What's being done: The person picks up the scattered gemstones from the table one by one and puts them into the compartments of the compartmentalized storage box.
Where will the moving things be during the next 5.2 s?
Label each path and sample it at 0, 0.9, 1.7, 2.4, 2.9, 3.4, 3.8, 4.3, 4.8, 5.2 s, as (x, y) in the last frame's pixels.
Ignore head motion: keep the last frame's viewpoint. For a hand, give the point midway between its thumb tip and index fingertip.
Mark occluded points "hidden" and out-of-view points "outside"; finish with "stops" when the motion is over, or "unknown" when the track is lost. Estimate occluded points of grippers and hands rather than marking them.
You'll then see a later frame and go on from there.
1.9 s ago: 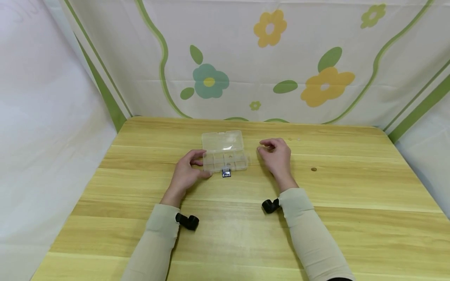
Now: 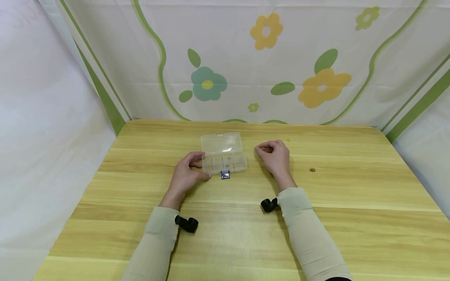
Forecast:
small pale gemstone: (255, 148) (239, 150) (227, 157) (222, 163) (223, 164) (222, 163) (222, 164) (222, 165) hidden hidden
right hand: (257, 148) (241, 150) (228, 156) (223, 164) (223, 164) (222, 165) (222, 164) (223, 165) (226, 161) (231, 155)

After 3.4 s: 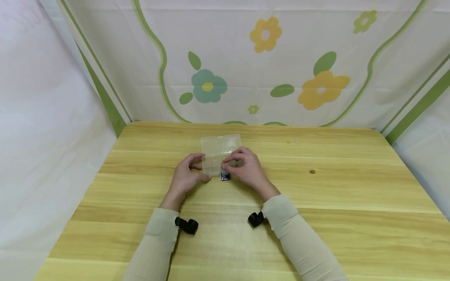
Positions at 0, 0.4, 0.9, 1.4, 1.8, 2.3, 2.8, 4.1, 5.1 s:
right hand: (222, 166) (222, 166) (223, 166) (226, 162) (231, 157) (240, 153) (252, 150) (267, 145) (278, 144)

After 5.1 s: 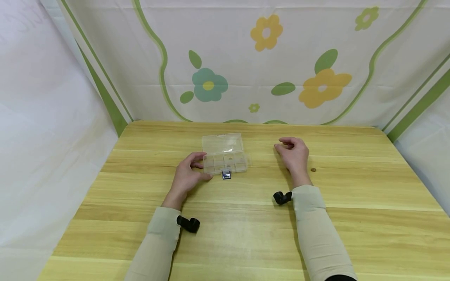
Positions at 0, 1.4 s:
right hand: (279, 142) (291, 141)

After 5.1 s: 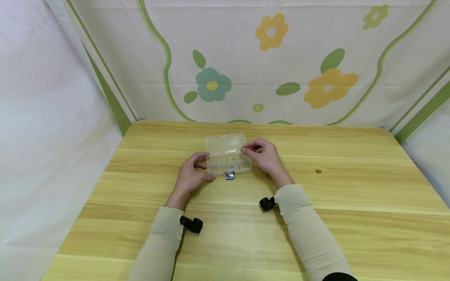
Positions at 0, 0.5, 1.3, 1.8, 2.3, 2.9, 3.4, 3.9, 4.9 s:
small yellow gemstone: (242, 150) (233, 152) (225, 158) stops
right hand: (243, 149) (234, 151) (225, 159) (226, 159) (231, 154) (246, 155) (258, 155) (272, 155) (301, 155)

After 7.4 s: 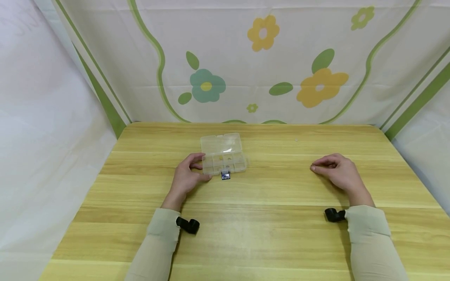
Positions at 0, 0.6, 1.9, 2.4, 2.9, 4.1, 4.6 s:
brown oval gemstone: (311, 169) (310, 160) (279, 158) (265, 159) (254, 159) (243, 160) (237, 160)
right hand: (314, 166) (314, 159) (282, 157) (268, 158) (256, 159) (245, 160) (238, 160)

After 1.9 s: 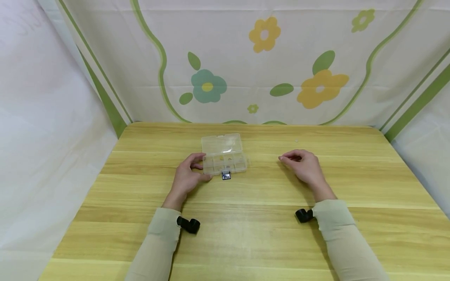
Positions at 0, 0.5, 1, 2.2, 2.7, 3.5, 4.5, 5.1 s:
brown oval gemstone: (279, 158) (266, 159) (254, 160) (243, 160) (237, 160) (218, 163) (211, 169) (211, 169)
right hand: (283, 158) (268, 159) (257, 159) (246, 160) (239, 160) (218, 163) (210, 168) (211, 167)

